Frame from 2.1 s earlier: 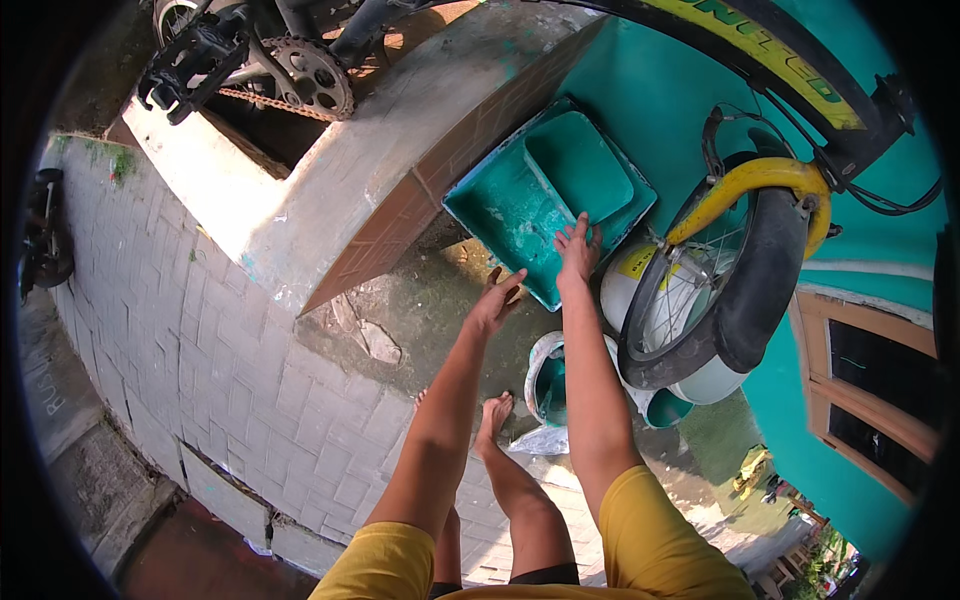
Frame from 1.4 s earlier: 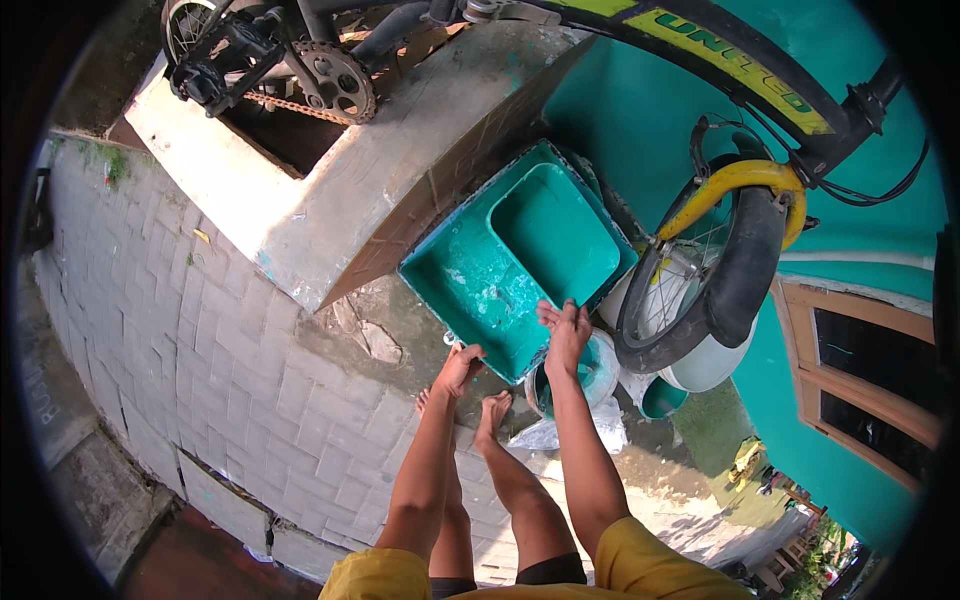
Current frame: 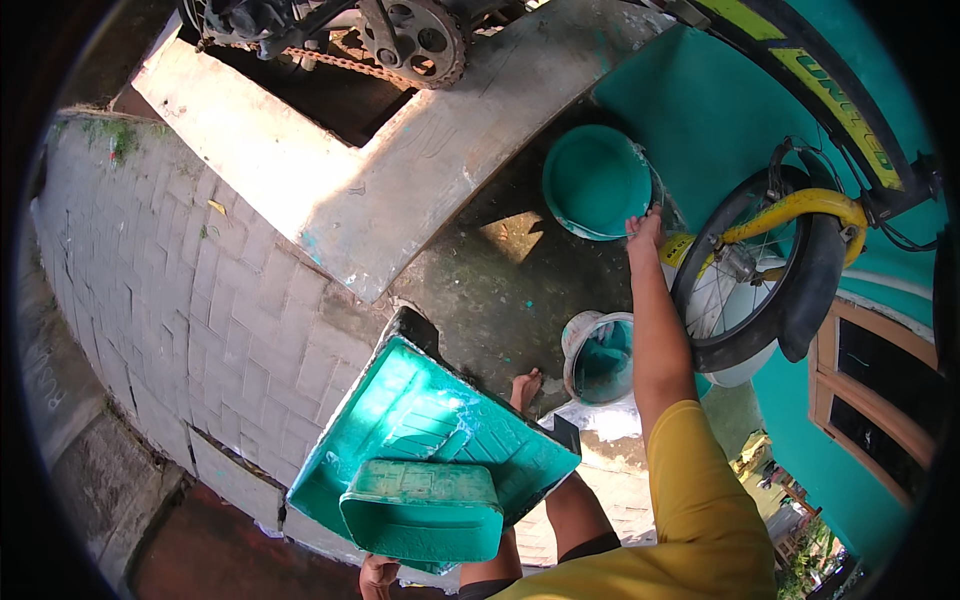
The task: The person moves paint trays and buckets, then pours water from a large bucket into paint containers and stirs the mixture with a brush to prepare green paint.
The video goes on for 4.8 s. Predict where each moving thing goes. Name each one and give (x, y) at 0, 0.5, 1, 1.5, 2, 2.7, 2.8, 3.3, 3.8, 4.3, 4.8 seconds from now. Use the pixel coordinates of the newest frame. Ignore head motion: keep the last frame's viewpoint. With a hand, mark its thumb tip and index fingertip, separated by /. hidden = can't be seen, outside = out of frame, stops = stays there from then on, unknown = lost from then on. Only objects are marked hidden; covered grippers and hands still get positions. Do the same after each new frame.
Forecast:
green paint roller tray: (430, 447) (410, 482) (321, 540) (643, 551) (737, 536) (763, 545) (766, 544) (774, 541) (773, 548) (784, 537) (791, 523)
small green rectangular tub: (422, 513) (400, 553) outside outside (744, 568) (770, 560) (772, 558) (779, 552) (775, 558) (785, 547) (791, 534)
round green bucket with wire handle: (597, 181) (586, 216) (558, 434) (609, 573) outside (667, 597) (672, 594) (709, 582) (737, 569) (769, 541) (794, 515)
left hand: (393, 559)/(389, 537) (394, 598)/(389, 572) outside outside (716, 599)/(722, 586) (768, 569)/(766, 563) (771, 566)/(769, 561) (780, 555)/(778, 553) (776, 559)/(775, 557) (787, 547)/(786, 545) (786, 543)/(786, 538)
right hand: (656, 201)/(645, 210) (627, 191)/(620, 208) (596, 454)/(589, 476) (622, 599)/(602, 599) outside outside outside (711, 593)/(708, 595) (739, 576)/(737, 578) (770, 548)/(769, 548) (793, 522)/(792, 523)

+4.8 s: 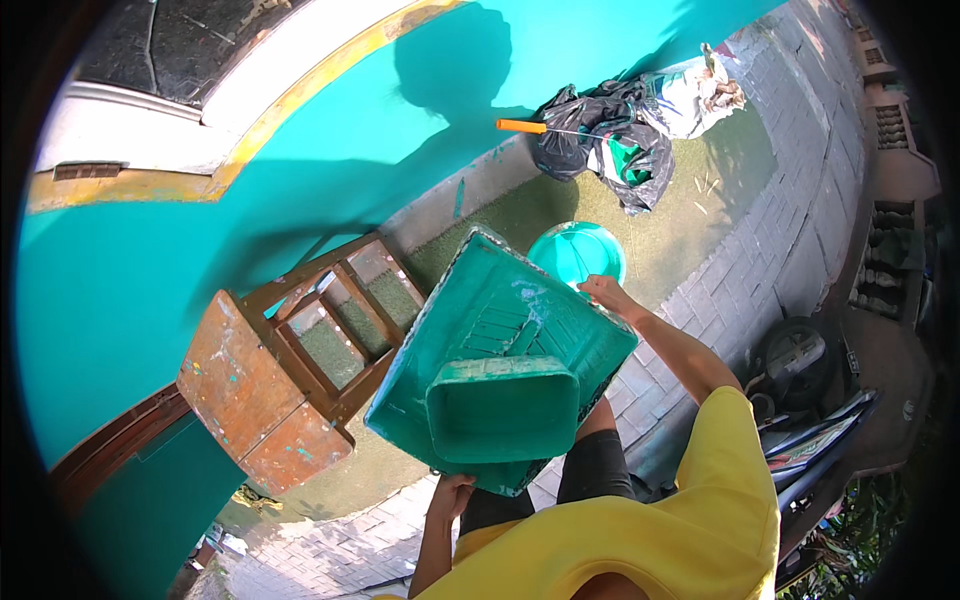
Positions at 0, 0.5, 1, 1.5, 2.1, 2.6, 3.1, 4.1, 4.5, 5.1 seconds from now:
green paint roller tray: (499, 352) (510, 332) (499, 300) (487, 307) (503, 304) (484, 297) (479, 286) (479, 286) (479, 286) hidden
small green rectangular tub: (502, 409) (528, 378) (521, 329) (507, 324) (518, 294) (583, 227) (567, 224) (567, 224) hidden hidden
round green bucket with wire handle: (576, 259) (514, 199) (491, 195) (490, 200) (490, 200) (490, 200) (490, 200) (490, 200) (490, 200) hidden
wooden stool: (293, 367) (293, 367) (293, 367) (293, 367) (293, 367) (293, 367) (293, 367) (301, 303) (279, 388) (250, 540)
left hand: (471, 480)/(469, 454) (521, 445)/(515, 430) (519, 393)/(512, 388) (508, 384)/(506, 376) (525, 378)/(520, 369) (523, 355)/(511, 348) (503, 347)/(500, 349) (393, 526)/(398, 518) (258, 426)/(270, 408) (266, 596)/(273, 587)
right hand: (578, 287)/(584, 293) (521, 203)/(531, 207) (493, 180)/(504, 182) (534, 263)/(540, 246) (567, 299)/(572, 295) (623, 250)/(626, 250) (602, 249)/(601, 258) (298, 217)/(320, 206) (227, 294)/(251, 289) (190, 527)/(201, 506)

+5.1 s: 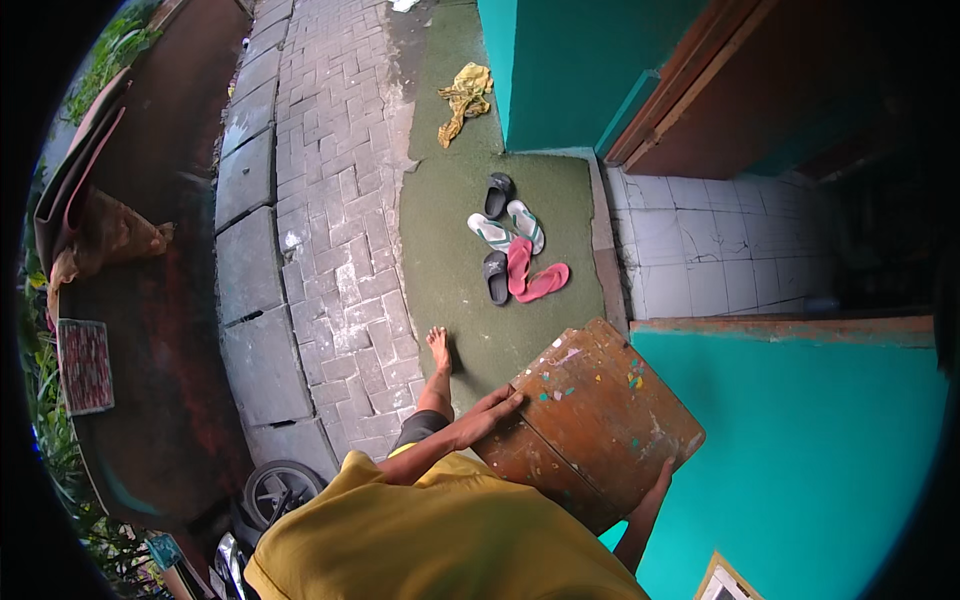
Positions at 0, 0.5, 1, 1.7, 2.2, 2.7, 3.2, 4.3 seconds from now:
wooden stool: (588, 424) (433, 161) (433, 69) (452, 62) (451, 58) (443, 26) stops
left hand: (520, 398)/(521, 406) (321, 167)/(336, 176) (368, 67)/(377, 76) (406, 51)/(409, 68) outside outside outside outside
right hand: (671, 459)/(659, 445) (482, 81)/(490, 104) (461, 7)/(473, 22) (481, 24)/(491, 28) (482, 26)/(493, 22) outside outside/(431, 0) (443, 4)/(442, 10)

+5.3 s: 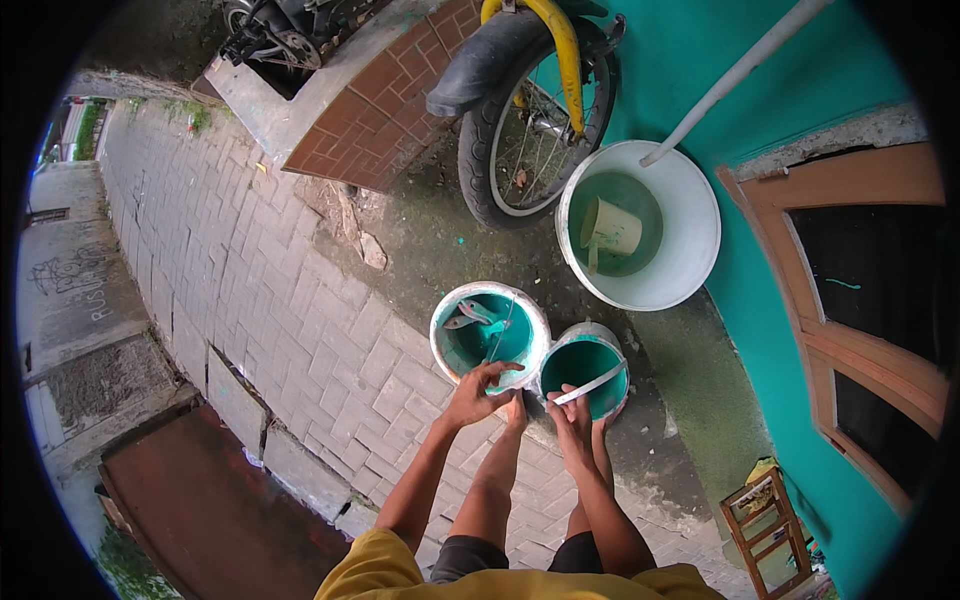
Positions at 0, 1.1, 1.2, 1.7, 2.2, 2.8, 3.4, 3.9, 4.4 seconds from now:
white paint pail holding brushes: (489, 336) (400, 425) (396, 430) (406, 456) (413, 444) (418, 447) (430, 460) (404, 471) (391, 495)
small printed paint bucket: (583, 375) (467, 375) (455, 375) (449, 396) (457, 388) (460, 388) (452, 393) (418, 401) (421, 426)
large white bucket: (638, 225) (635, 225) (636, 225) (627, 265) (613, 338) (613, 339) (615, 341) (633, 355) (660, 557)
left hand: (511, 394)/(515, 365) (413, 464)/(416, 467) (404, 463)/(410, 467) (395, 480)/(399, 488) (398, 477)/(403, 482) (401, 475)/(404, 484) (401, 483)/(402, 494) (376, 475)/(379, 485) (386, 479)/(382, 485)
right hand: (550, 403)/(562, 386) (677, 285)/(672, 289) (673, 288)/(669, 288) (641, 338)/(635, 335) (635, 404)/(633, 396) (687, 278)/(679, 278) (650, 288)/(661, 280) (624, 442)/(631, 432) (657, 588)/(652, 584)

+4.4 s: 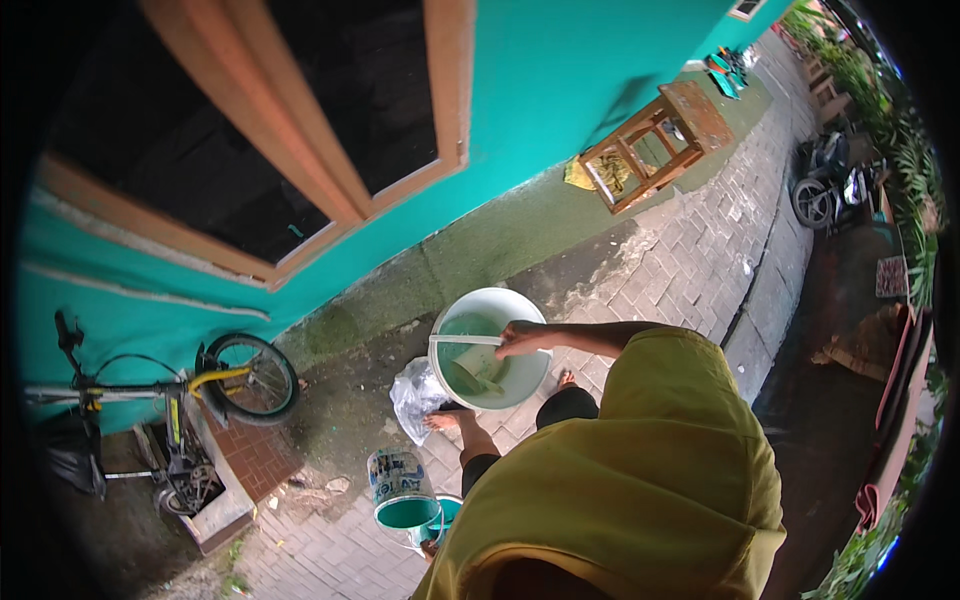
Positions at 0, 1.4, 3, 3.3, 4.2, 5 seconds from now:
white paint pail holding brushes: (439, 523) (677, 233) (746, 93) (743, 87) (736, 75) (756, 78)
small printed paint bucket: (402, 487) (678, 215) (730, 75) (724, 68) (717, 59) (755, 70)
large white bucket: (489, 348) (767, 327) (759, 92) (737, 69) (705, 58) (705, 58)
left hand: (424, 522)/(430, 526) (673, 224)/(674, 229) (740, 84)/(742, 88) (737, 78)/(738, 82) (736, 70)/(737, 73) (762, 80)/(763, 82)
right hand: (500, 357)/(510, 357) (797, 326)/(800, 330) (765, 84)/(768, 87) (744, 62)/(746, 64) (728, 57)/(727, 57) (761, 73)/(756, 70)

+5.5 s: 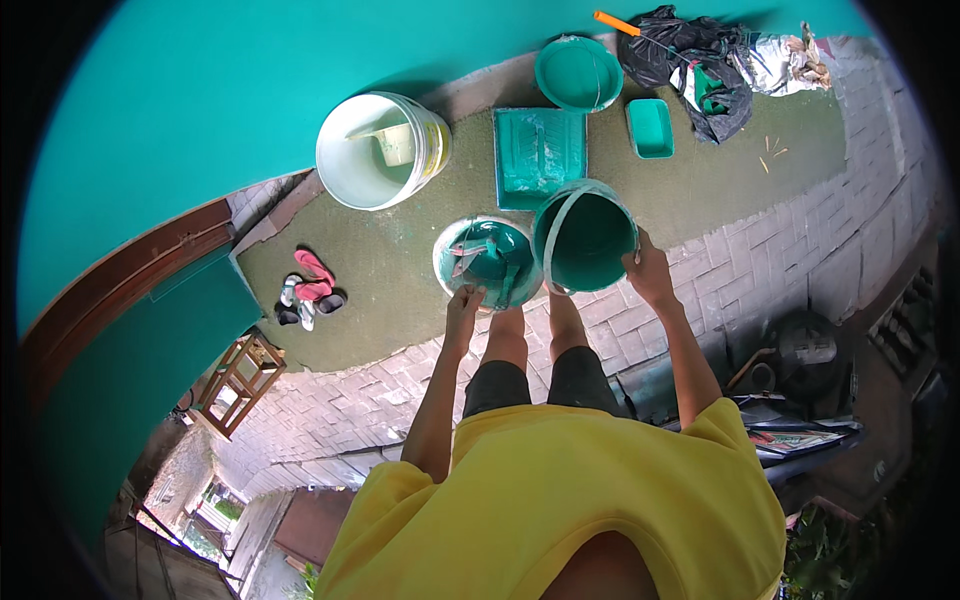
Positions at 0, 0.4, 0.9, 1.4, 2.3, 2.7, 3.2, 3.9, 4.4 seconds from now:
green paint roller tray: (540, 154) (540, 154) (540, 154) (540, 154) (594, 220) (692, 248) (750, 193) (753, 142) (715, 73)
white paint pail holding brushes: (486, 264) (448, 252) (428, 258) (436, 259) (497, 200) (535, 146) (546, 114) (537, 121) (533, 121)
small printed paint bucket: (585, 237) (525, 132) (468, 102) (454, 95) stops
left hand: (482, 289)/(480, 298) (442, 288)/(435, 297) (424, 294)/(419, 302) (430, 298)/(423, 305) (480, 230)/(471, 233) (522, 166)/(514, 167) (522, 131)/(518, 127) (509, 132)/(502, 131) (505, 138)/(496, 137)
right hand: (627, 254)/(633, 225) (556, 161)/(560, 147) (487, 118)/(491, 116) (571, 179)/(592, 188) (625, 281)/(624, 281) (689, 322)/(687, 321) (723, 240)/(721, 232) (750, 215)/(747, 213) (755, 130)/(749, 129)

